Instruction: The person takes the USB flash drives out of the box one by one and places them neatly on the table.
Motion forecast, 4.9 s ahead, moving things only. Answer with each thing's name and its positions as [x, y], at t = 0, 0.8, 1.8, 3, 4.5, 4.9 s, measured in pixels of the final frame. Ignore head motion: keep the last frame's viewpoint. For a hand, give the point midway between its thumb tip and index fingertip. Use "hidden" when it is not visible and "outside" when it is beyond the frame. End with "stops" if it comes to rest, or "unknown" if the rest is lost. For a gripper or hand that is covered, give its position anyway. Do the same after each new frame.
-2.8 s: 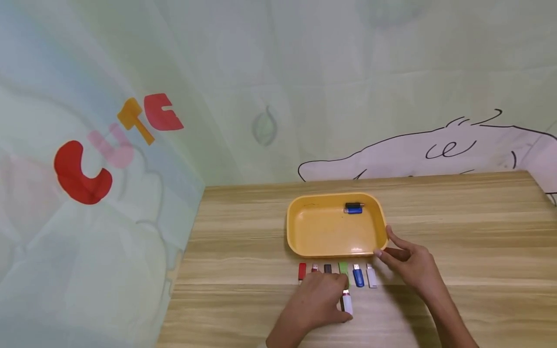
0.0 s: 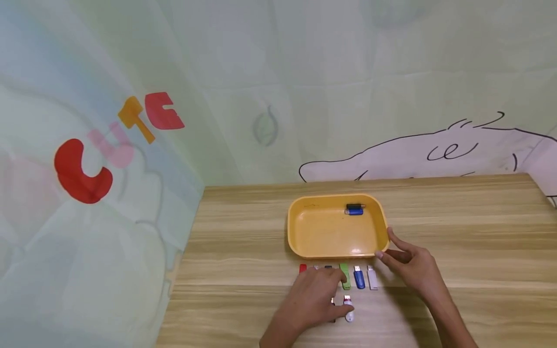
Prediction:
left hand: [336, 294] [332, 262] [330, 239] [337, 219] [342, 210] [341, 213]

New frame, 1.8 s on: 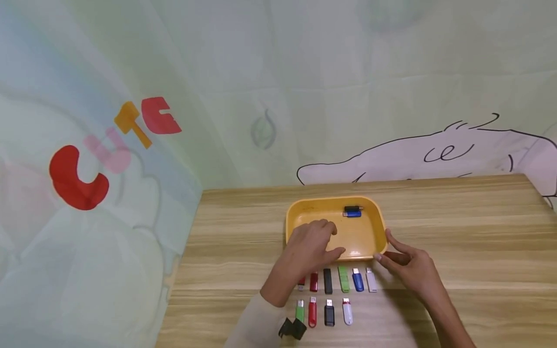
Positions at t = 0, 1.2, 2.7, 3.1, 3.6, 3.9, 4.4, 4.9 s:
black USB drive: [352, 208] [352, 208] hidden hidden hidden hidden [349, 223] [351, 222]
blue USB drive: [352, 215] [352, 215] [352, 215] [358, 217] [358, 220] [357, 222] stops
left hand: [328, 242] [335, 222] [340, 212] [339, 215] [338, 218] [339, 222] stops

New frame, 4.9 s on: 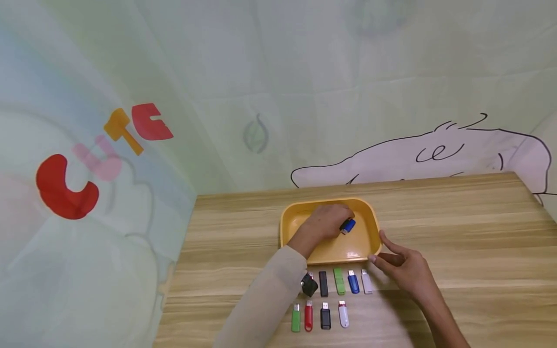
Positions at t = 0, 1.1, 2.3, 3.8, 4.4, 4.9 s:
black USB drive: [345, 223] [344, 227] [345, 236] [353, 276] [355, 295] [358, 302]
left hand: [335, 223] [335, 228] [338, 237] [346, 277] [348, 295] [350, 302]

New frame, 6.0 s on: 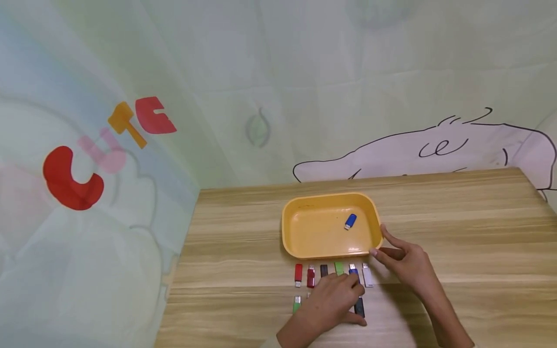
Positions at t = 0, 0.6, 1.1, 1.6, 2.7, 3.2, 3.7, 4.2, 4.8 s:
left hand: [351, 306] [350, 307] [351, 307] [346, 262] [339, 219] [341, 220] stops

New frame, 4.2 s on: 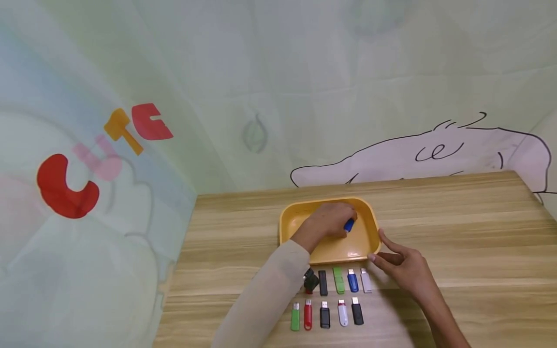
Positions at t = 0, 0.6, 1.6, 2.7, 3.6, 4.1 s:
blue USB drive: [349, 225] [348, 226] [348, 228] [352, 246] [362, 276] [365, 290]
left hand: [340, 228] [339, 228] [339, 230] [344, 246] [352, 274] [356, 288]

